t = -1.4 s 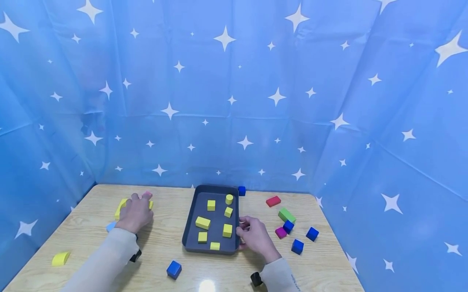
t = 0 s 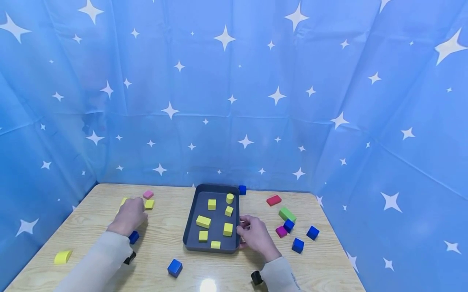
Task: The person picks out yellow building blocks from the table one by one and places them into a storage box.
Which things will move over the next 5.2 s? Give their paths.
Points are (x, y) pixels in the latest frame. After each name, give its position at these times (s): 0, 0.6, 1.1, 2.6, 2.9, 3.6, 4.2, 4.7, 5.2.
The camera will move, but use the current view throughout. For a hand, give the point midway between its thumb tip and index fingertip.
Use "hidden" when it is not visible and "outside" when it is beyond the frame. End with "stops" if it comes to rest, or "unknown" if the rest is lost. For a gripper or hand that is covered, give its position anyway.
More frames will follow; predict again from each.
small yellow square block: hidden hidden (175, 201) (219, 217) (220, 218) (221, 223) stops
left hand: (148, 216) (166, 207) (185, 203) (227, 219) (229, 220) (228, 219) (218, 213) (206, 206) (192, 201)

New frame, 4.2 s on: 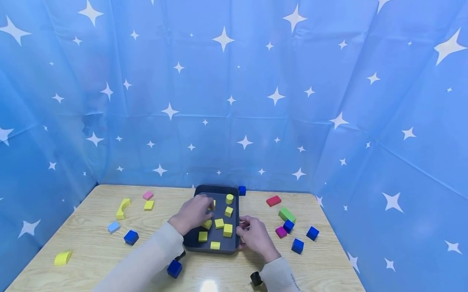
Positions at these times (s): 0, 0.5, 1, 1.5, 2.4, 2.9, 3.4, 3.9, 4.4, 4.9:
flat yellow square block: (148, 205) (148, 205) (148, 205) hidden hidden (153, 206) (154, 206) (159, 203) (162, 202) (169, 199)
left hand: (218, 214) (206, 206) (192, 201) (177, 202) (158, 204) (157, 207) (158, 207) (164, 204) (168, 202) (176, 200)

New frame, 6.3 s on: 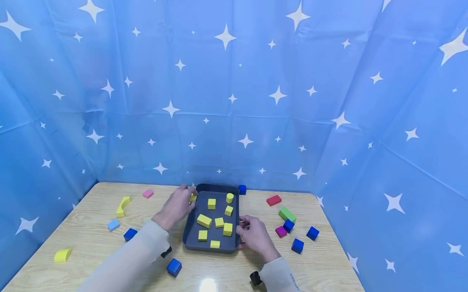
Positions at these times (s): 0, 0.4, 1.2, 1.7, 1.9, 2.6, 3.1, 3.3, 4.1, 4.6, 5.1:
flat yellow square block: (193, 197) (198, 199) (203, 201) (199, 207) stops
left hand: (201, 199) (205, 200) (210, 203) (210, 203) (208, 202) (183, 200) (161, 199) (152, 200) (128, 202) (126, 207) (127, 210)

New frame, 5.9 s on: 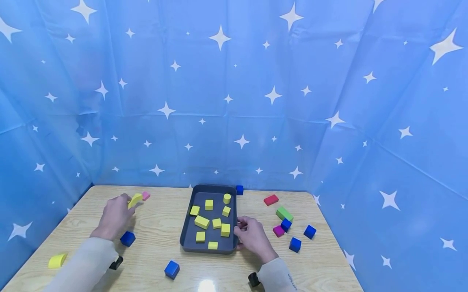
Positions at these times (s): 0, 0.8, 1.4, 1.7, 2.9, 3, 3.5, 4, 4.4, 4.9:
yellow arch block: (134, 200) (157, 195) (180, 190) (188, 191) (205, 193) (206, 193) (204, 198) stops
left hand: (135, 205) (159, 199) (183, 195) (190, 196) (208, 196) (208, 196) (208, 196) (205, 197) (203, 198) (201, 203)

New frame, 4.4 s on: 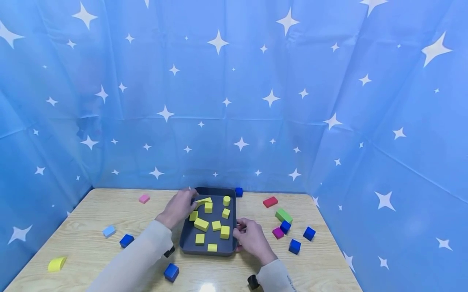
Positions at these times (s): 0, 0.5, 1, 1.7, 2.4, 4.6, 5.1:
left hand: (203, 201) (200, 205) (189, 208) (153, 218) (110, 234) unknown

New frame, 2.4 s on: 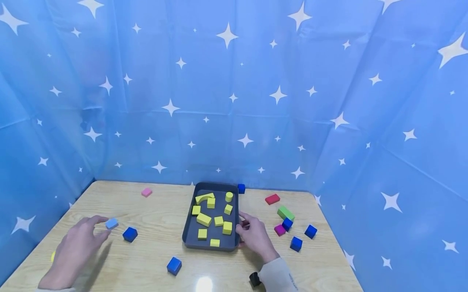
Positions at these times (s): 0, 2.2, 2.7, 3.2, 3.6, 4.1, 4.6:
yellow half-round block: (53, 256) hidden hidden (94, 238) (111, 228) (132, 220) (153, 216)

